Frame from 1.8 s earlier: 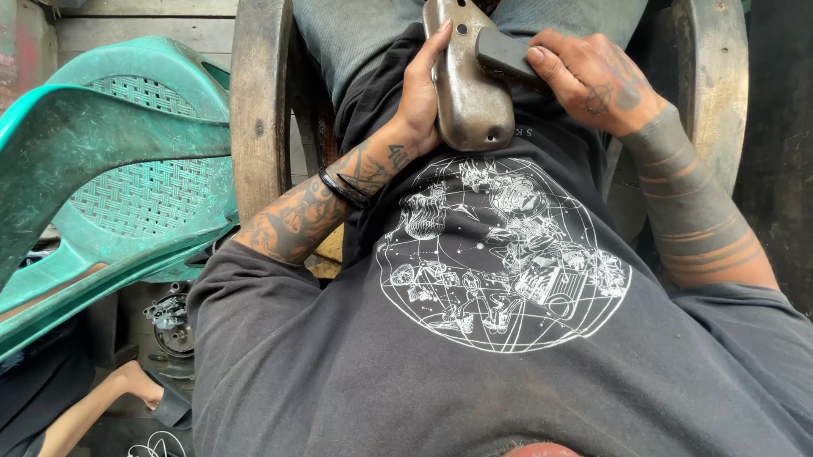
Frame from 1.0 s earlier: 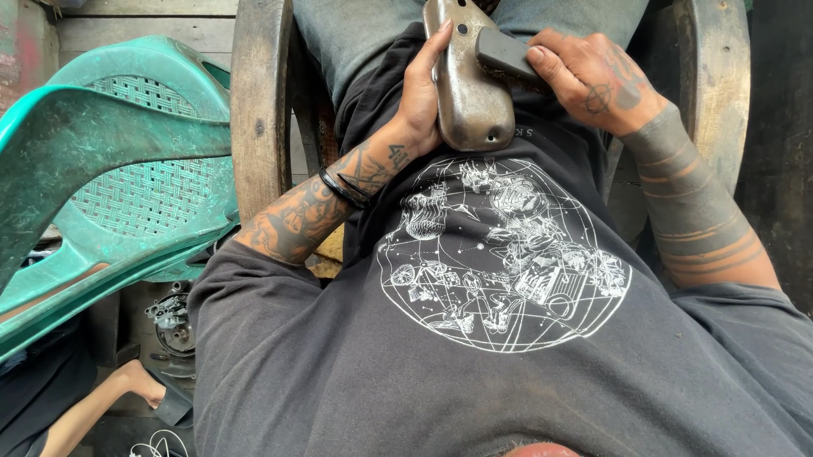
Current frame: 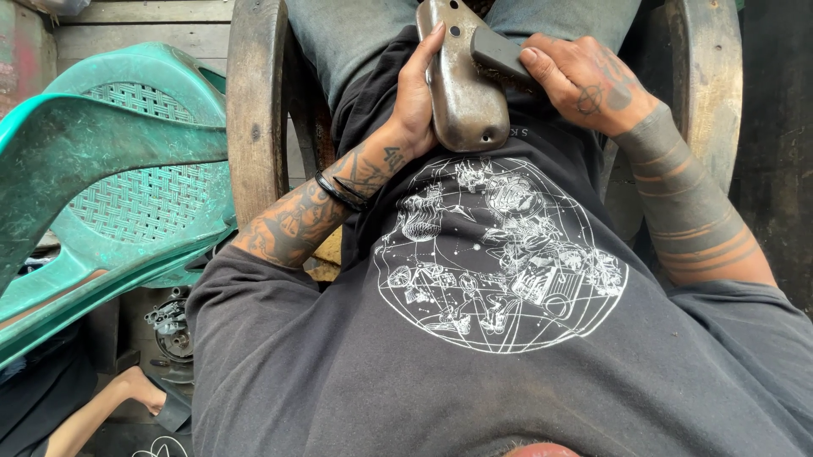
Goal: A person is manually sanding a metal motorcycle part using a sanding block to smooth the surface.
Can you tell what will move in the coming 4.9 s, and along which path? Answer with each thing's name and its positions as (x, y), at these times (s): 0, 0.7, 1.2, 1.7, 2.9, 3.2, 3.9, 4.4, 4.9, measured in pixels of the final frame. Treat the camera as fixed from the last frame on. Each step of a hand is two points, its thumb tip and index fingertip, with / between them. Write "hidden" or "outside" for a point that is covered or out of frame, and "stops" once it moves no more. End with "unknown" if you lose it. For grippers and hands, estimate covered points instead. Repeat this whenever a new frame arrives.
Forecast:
dark gray wire brush (sanding tool): (507, 56) (507, 56) (502, 60) (497, 70) (501, 68) (495, 86) (520, 46) (486, 97) (523, 29)
left hand: (440, 25)/(482, 36) (440, 24)/(480, 36) (439, 26)/(481, 36) (441, 26)/(480, 43) (438, 26)/(482, 36) (439, 23)/(482, 41) (436, 25)/(491, 50) (441, 25)/(485, 40) (443, 30)/(481, 40)
right hand: (526, 52)/(533, 77) (527, 52)/(544, 80) (521, 56)/(521, 64) (516, 66)/(514, 66) (519, 64)/(519, 64) (512, 78)/(513, 79) (539, 45)/(538, 41) (499, 87)/(506, 73) (541, 27)/(554, 22)

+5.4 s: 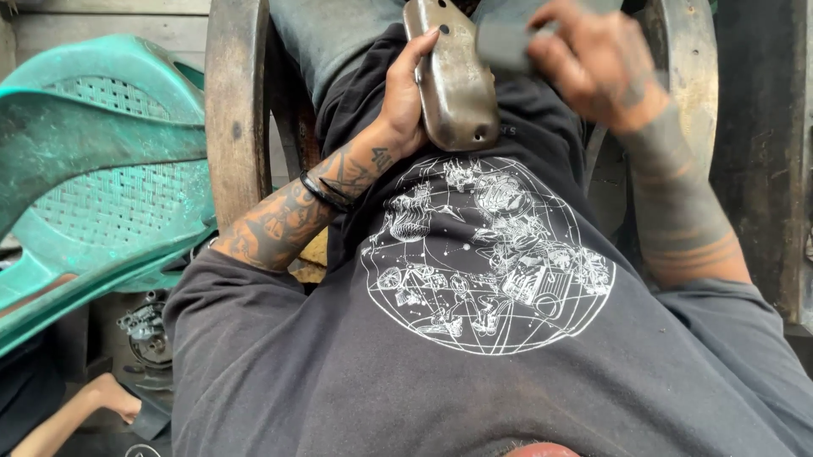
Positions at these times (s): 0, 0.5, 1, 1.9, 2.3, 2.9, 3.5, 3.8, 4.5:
dark gray wire brush (sanding tool): (512, 47) (480, 112) (506, 45) (528, 22) (524, 22) (492, 73) (529, 24) (522, 32) (485, 104)
left hand: (434, 31)/(477, 51) (434, 28)/(473, 37) (434, 31)/(470, 40) (435, 31)/(464, 41) (436, 29)/(469, 37) (439, 29)/(468, 40) (442, 30)/(481, 46) (444, 29)/(469, 38) (442, 26)/(473, 38)
right hand: (533, 44)/(530, 29) (492, 102)/(490, 77) (536, 55)/(521, 37) (552, 13)/(555, 28) (548, 12)/(552, 26) (513, 56)/(510, 64) (558, 10)/(560, 29) (540, 13)/(549, 13) (501, 74)/(506, 82)

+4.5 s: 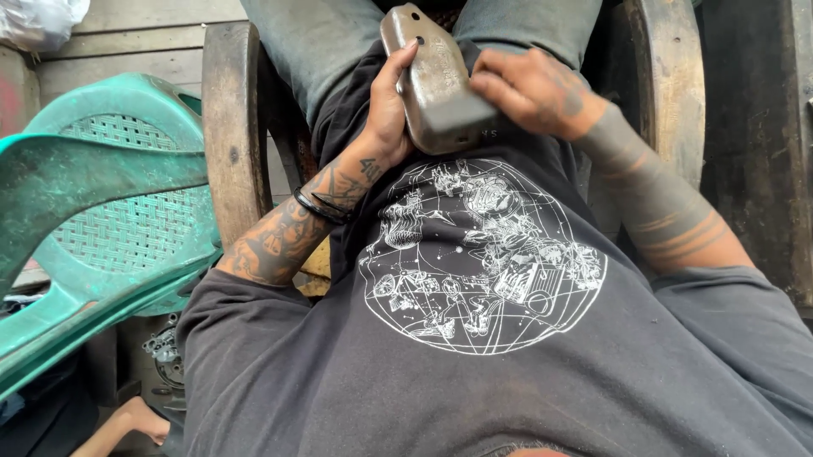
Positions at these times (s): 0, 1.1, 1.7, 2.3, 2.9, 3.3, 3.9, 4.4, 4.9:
dark gray wire brush (sanding tool): (462, 112) (474, 100) (482, 26) (480, 104) (503, 26) (502, 35) (480, 48) (496, 39) (502, 85)
left hand: (411, 43)/(444, 50) (420, 41)/(446, 46) (400, 44)/(423, 44) (404, 54)/(444, 63) (406, 57)/(442, 65) (407, 60)/(438, 71) (405, 58)/(434, 65) stops
right hand: (473, 82)/(481, 88) (495, 68)/(510, 83) (521, 21)/(516, 24) (486, 70)/(504, 92) outside/(555, 29) (521, 10)/(550, 40) (509, 37)/(501, 31) (511, 13)/(551, 35) (505, 56)/(501, 73)

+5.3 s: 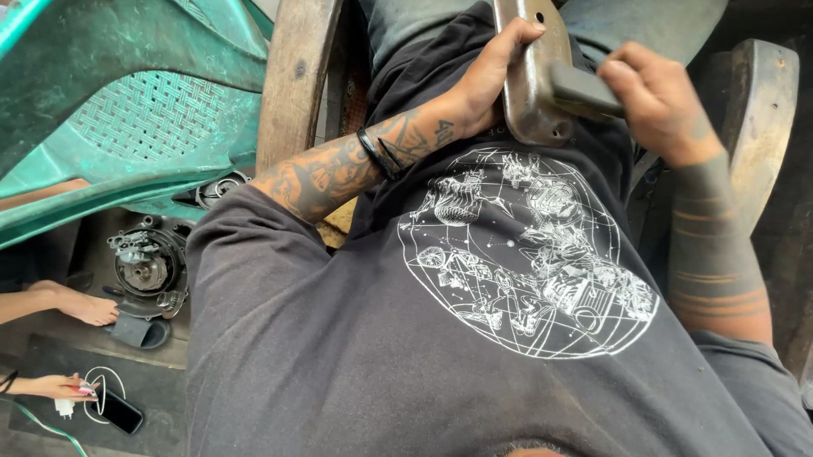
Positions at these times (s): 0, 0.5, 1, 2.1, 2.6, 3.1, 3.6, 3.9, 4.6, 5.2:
dark gray wire brush (sanding tool): (589, 91) (596, 45) (626, 21) (594, 60) (613, 37) (614, 44) (606, 73) (612, 47) (599, 53) (603, 70)
right hand: (610, 63)/(608, 88) (624, 39)/(625, 61) (667, 6)/(670, 37) (618, 37)/(631, 78) (646, 18)/(651, 50) (646, 22)/(641, 47) (631, 47)/(616, 63) (644, 26)/(637, 47) (625, 33)/(623, 60) (627, 48)/(613, 60)

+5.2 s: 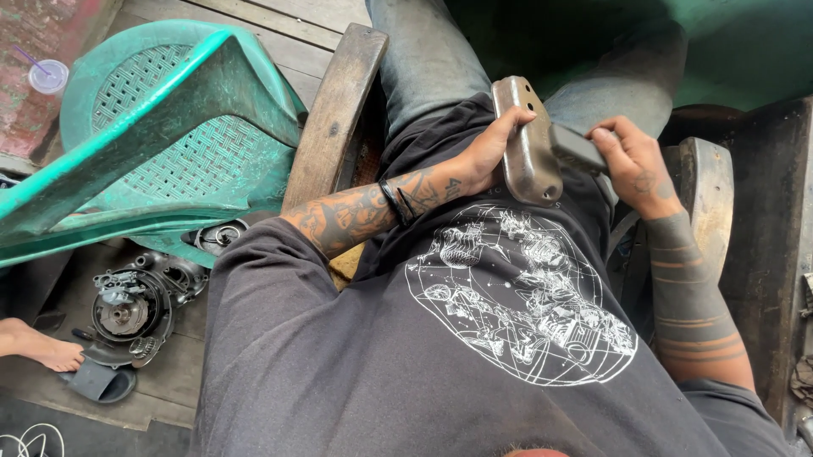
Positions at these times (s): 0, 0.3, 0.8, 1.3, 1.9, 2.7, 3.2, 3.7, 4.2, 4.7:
right hand: (599, 132)/(589, 140) (601, 126)/(594, 138) (597, 129)/(591, 147) (604, 127)/(603, 151) (592, 132)/(603, 163) (605, 130)/(627, 159) (591, 137)/(611, 167) (605, 129)/(629, 159) (592, 136)/(612, 165) (601, 132)/(622, 162)

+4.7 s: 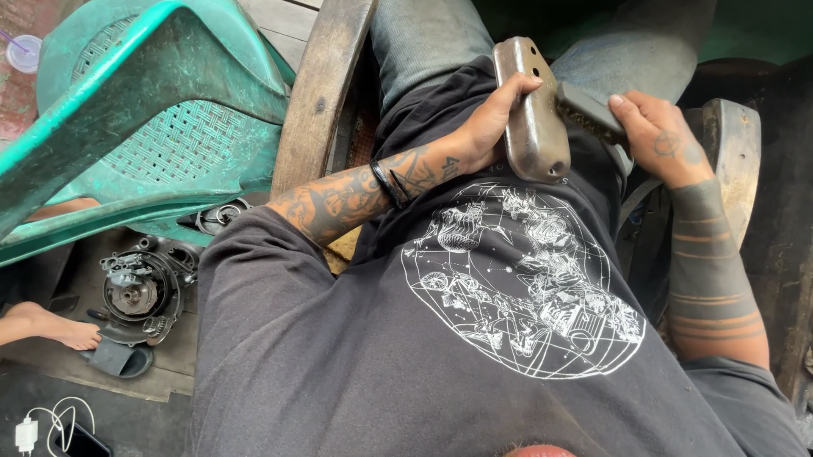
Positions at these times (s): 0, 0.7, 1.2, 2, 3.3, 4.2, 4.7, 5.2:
dark gray wire brush (sanding tool): (594, 113) (594, 112) (583, 120) (587, 114) (595, 109) (585, 131) (597, 108) (586, 121)
left hand: (538, 77)/(553, 98) (537, 77)/(553, 98) (536, 75)/(556, 97) (535, 78)/(551, 98) (547, 79)/(553, 81) (545, 75)/(550, 86) stops
right hand: (615, 96)/(638, 131) (616, 97)/(638, 131) (599, 104)/(614, 138) (608, 97)/(621, 135) (621, 91)/(622, 122) (607, 108)/(608, 134) (623, 90)/(632, 122) (610, 104)/(618, 132)

